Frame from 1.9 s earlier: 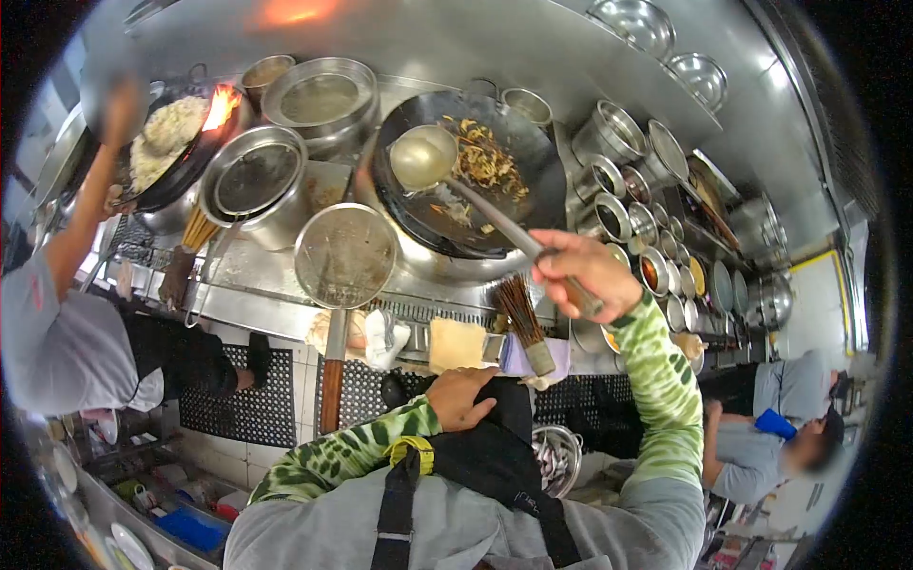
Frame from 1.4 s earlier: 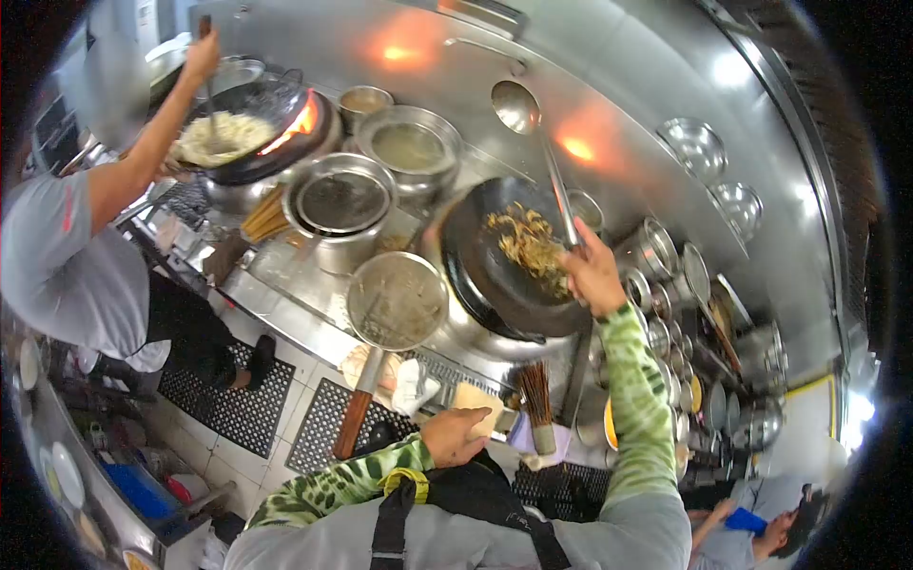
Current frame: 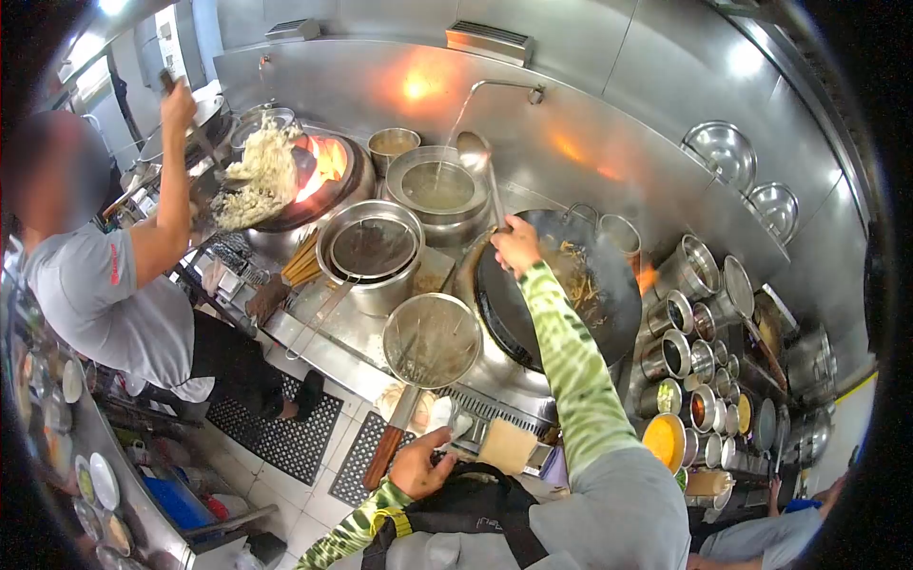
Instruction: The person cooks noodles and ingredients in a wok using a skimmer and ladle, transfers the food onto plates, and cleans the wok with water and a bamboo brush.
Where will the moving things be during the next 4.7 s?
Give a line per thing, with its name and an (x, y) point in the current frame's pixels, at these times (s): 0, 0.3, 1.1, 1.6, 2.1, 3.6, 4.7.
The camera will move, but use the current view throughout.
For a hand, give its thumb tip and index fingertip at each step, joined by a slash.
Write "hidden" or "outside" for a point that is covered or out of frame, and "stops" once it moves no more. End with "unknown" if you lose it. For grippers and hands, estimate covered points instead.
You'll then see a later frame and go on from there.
long steel ladle: (491, 185) (457, 206) (587, 308) (649, 313) (617, 361) (632, 365) (611, 375)
bamboo wok brush: (569, 442) (571, 440) (576, 437) (586, 440) (500, 390) (583, 293) (553, 290)
left hand: (452, 457)/(446, 431) (436, 468)/(426, 444) (589, 503)/(594, 473) (594, 460)/(579, 444) (494, 458)/(508, 434) (586, 315)/(596, 300) (557, 306)/(551, 294)
right hand: (496, 239)/(501, 218) (466, 211)/(471, 214) (632, 359)/(623, 340) (664, 409)/(669, 374) (641, 421)/(635, 397) (685, 413)/(680, 391) (639, 462)/(647, 462)

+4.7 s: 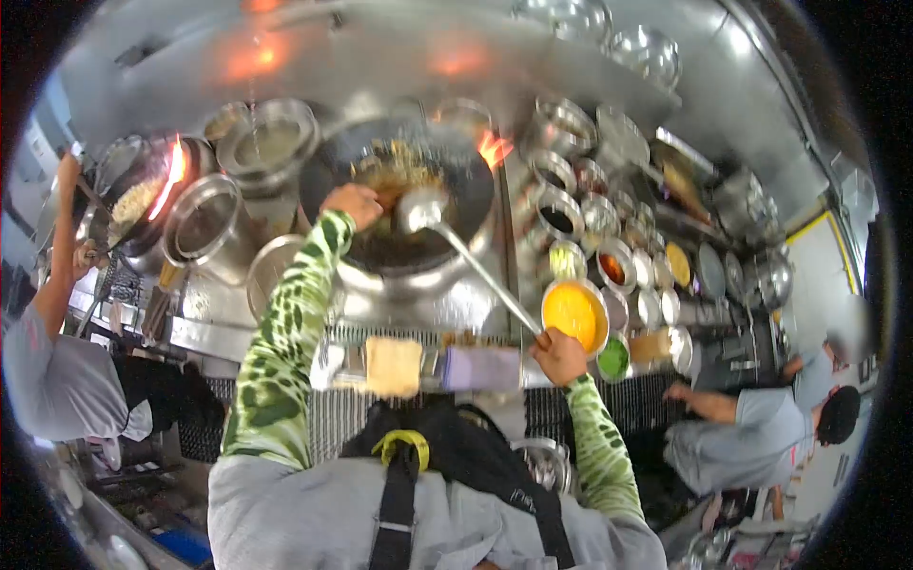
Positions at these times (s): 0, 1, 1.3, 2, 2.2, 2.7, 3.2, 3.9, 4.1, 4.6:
long steel ladle: (471, 259) (489, 344) stops
bamboo wok brush: (382, 192) (427, 238) (379, 202) (368, 184) (350, 184) (424, 216) (404, 219) (364, 213) (418, 201) (444, 208)
white cloth: (327, 365) (327, 365) (327, 365) (327, 365) (327, 365) (292, 370) (304, 402) (387, 269) (389, 257) (341, 243)
left hand: (375, 207)/(371, 197) (399, 312)/(377, 267) (336, 369)/(315, 342) (333, 377)/(310, 336) (333, 373)/(307, 338) (292, 361)/(301, 335) (291, 389)/(311, 375) (365, 253)/(391, 270) (394, 246)/(402, 276) (343, 241)/(341, 261)
right hand: (535, 348)/(546, 345) (458, 246)/(459, 232) (401, 197)/(401, 191) (376, 201)/(383, 202) (357, 198)/(363, 188) (453, 202)/(450, 196) (410, 212)/(406, 205) (381, 223)/(385, 208) (426, 198)/(435, 196) (457, 216)/(462, 202)

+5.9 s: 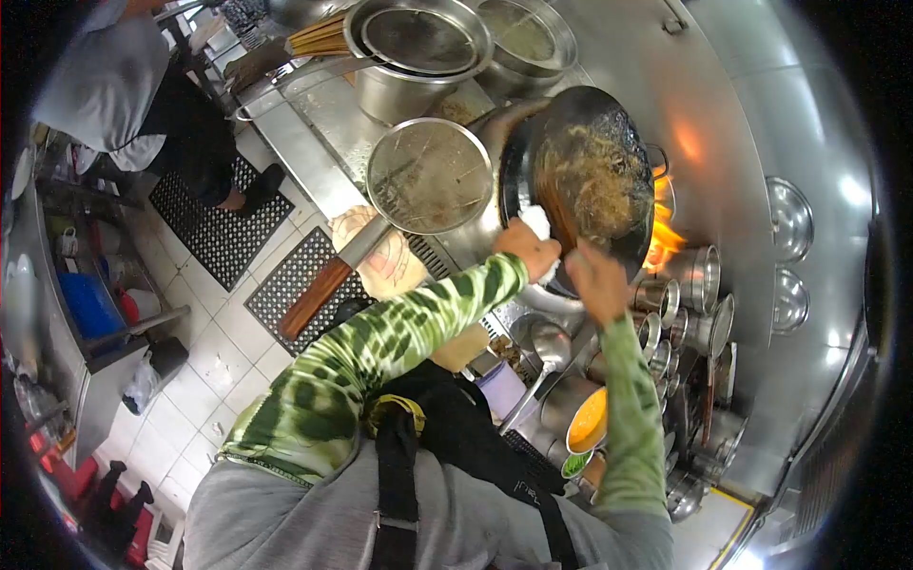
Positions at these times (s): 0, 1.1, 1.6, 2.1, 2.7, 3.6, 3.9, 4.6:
bamboo wok brush: (566, 231) (637, 196) (577, 184) (612, 200) (624, 331) (603, 394) (615, 364) (553, 386)
large black wok: (589, 188) (586, 196) (589, 195) (581, 190) (583, 202) (605, 211) (622, 218) (575, 199)
white cloth: (538, 231) (539, 225) (530, 231) (518, 226) (512, 204) (553, 183) (577, 209) (493, 192)
left hand: (547, 241)/(525, 241) (560, 238)/(543, 259) (548, 243)/(542, 250) (534, 232)/(516, 236) (531, 218)/(518, 225) (561, 212)/(551, 172) (578, 245)/(584, 192) (515, 204)/(508, 206)
right hand: (577, 264)/(584, 248) (638, 219)/(643, 212) (576, 221)/(579, 210) (613, 213)/(616, 208) (599, 371)/(616, 360) (595, 420)/(597, 409) (614, 386)/(612, 377) (559, 415)/(552, 403)

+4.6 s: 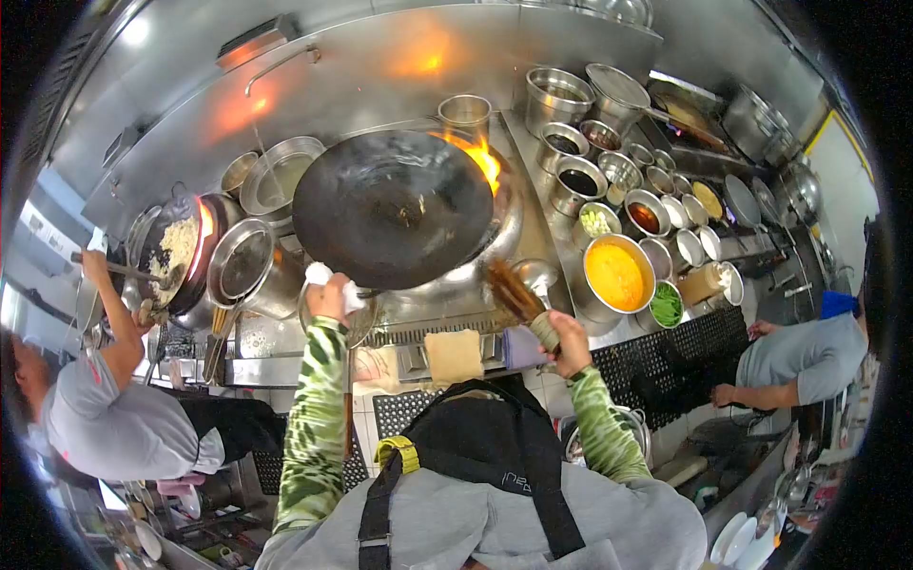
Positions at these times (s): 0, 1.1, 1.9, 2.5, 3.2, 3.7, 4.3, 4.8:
long steel ladle: (539, 289) (316, 161) (297, 164) (453, 263) (557, 338) (525, 331) stops
bamboo wok brush: (522, 304) (518, 314) (518, 314) (518, 314) (518, 314) (517, 330) (436, 211) (360, 217)
large black wok: (392, 209) (416, 197) (416, 197) (416, 197) (416, 197) (416, 197) (416, 197) (408, 203)
white cloth: (330, 282) (337, 403) (335, 444) (417, 388) (396, 385) (367, 395) (356, 352) (390, 282)
left hand: (340, 273)/(344, 276) (345, 396)/(349, 386) (347, 441)/(345, 429) (426, 389)/(434, 371) (401, 382)/(421, 371) (372, 395)/(389, 380) (356, 336)/(372, 337) (400, 269)/(403, 273)
right hand: (555, 311)/(548, 309) (351, 209)/(351, 184) (316, 152)/(322, 157) (477, 334)/(467, 311) (560, 418)/(571, 406) (529, 352)/(540, 334) (475, 219)/(465, 190) (384, 213)/(382, 206)

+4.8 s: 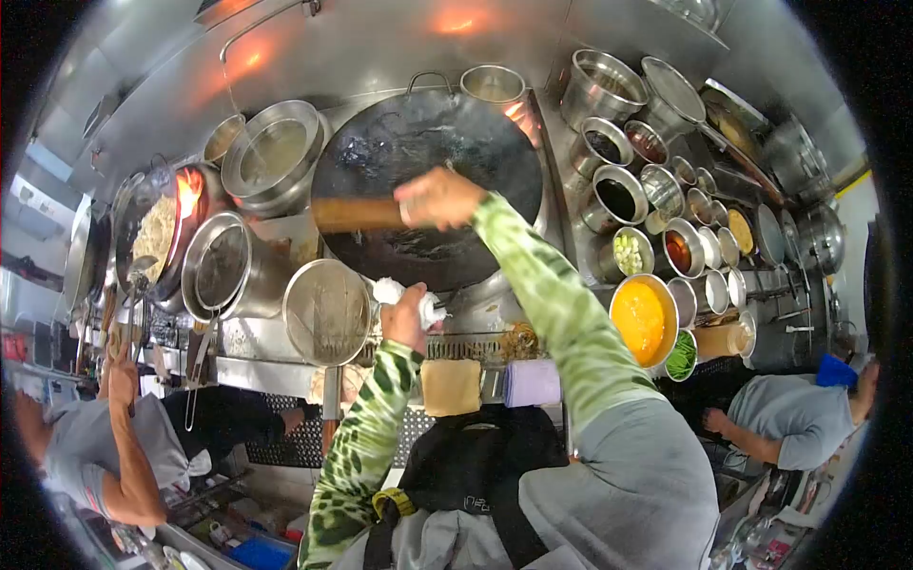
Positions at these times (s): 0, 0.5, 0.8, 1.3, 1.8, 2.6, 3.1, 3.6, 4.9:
bamboo wok brush: (374, 215) (381, 168) (451, 186) (442, 153) (427, 180) (460, 258) (445, 251) (429, 256) (563, 247)
large black wok: (427, 188) (427, 189) (429, 184) (430, 177) (437, 173) (432, 171) (430, 179) (428, 181) (400, 217)
white cloth: (407, 299) (378, 294) (387, 293) (383, 287) (391, 274) (379, 279) (382, 280) (376, 284) (339, 303)
left hand: (421, 286)/(422, 289) (396, 286)/(396, 290) (396, 281)/(408, 295) (390, 282)/(398, 300) (398, 274)/(403, 291) (387, 280)/(382, 295) (388, 280)/(384, 294) (385, 282)/(386, 298) (350, 296)/(345, 293)
right hand: (406, 219)/(402, 203) (400, 195)/(403, 173) (461, 191)/(465, 181) (458, 166)/(462, 160) (437, 177)/(441, 165) (488, 269)/(480, 245) (470, 265)/(462, 238) (464, 268)/(456, 245) (566, 279)/(575, 266)

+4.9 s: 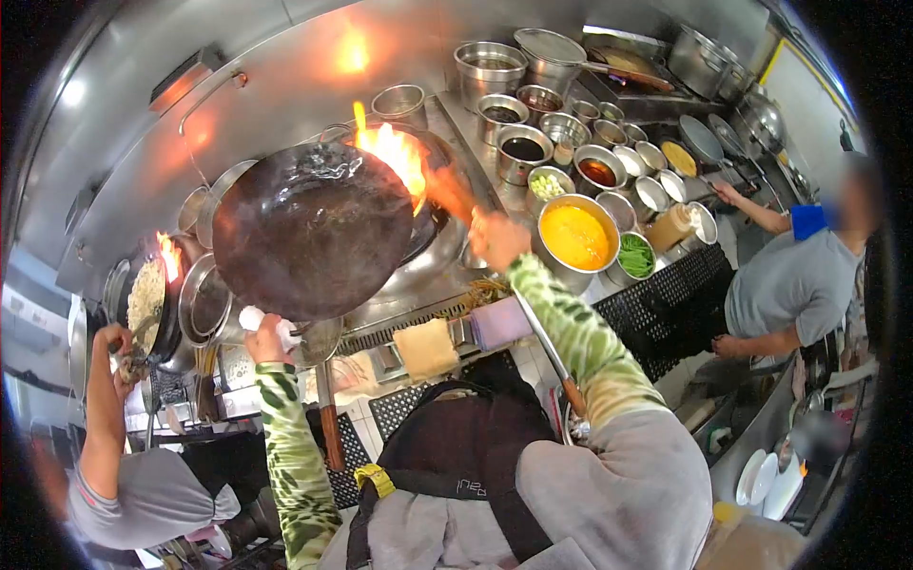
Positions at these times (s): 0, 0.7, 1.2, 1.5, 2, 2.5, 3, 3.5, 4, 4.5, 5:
long steel ladle: (531, 321) (531, 321) (531, 321) (531, 321) (531, 321) (531, 321) (531, 321) (531, 321) (531, 321) (531, 321) (526, 266)
bamboo wok brush: (461, 204) (450, 228) (478, 200) (427, 212) (455, 222) (431, 243) (397, 11) (361, 145) (389, 151) (442, 290) (455, 291)
large black wok: (314, 231) (321, 211) (328, 201) (356, 197) (340, 211) (353, 190) stops
white cloth: (265, 325) (254, 298) (253, 297) (290, 332) (278, 307) (342, 313) (339, 365) stops
left hand: (272, 315)/(269, 314) (265, 296)/(260, 289) (265, 300)/(248, 288) (303, 339)/(264, 314) (287, 304)/(286, 299) (344, 304)/(347, 302) (354, 364)/(342, 354) (360, 371)/(342, 356) (356, 374)/(335, 356) (366, 309)/(336, 282) (383, 293)/(360, 258)
right hand: (473, 233)/(481, 218) (468, 252)/(469, 225) (510, 218)/(517, 193) (444, 214)/(456, 204) (497, 227)/(491, 229) (490, 250)/(491, 234) (402, 154)/(400, 138) (390, 185)/(377, 179) (421, 166)/(415, 141) (476, 313)/(486, 296) (539, 360)/(542, 356)

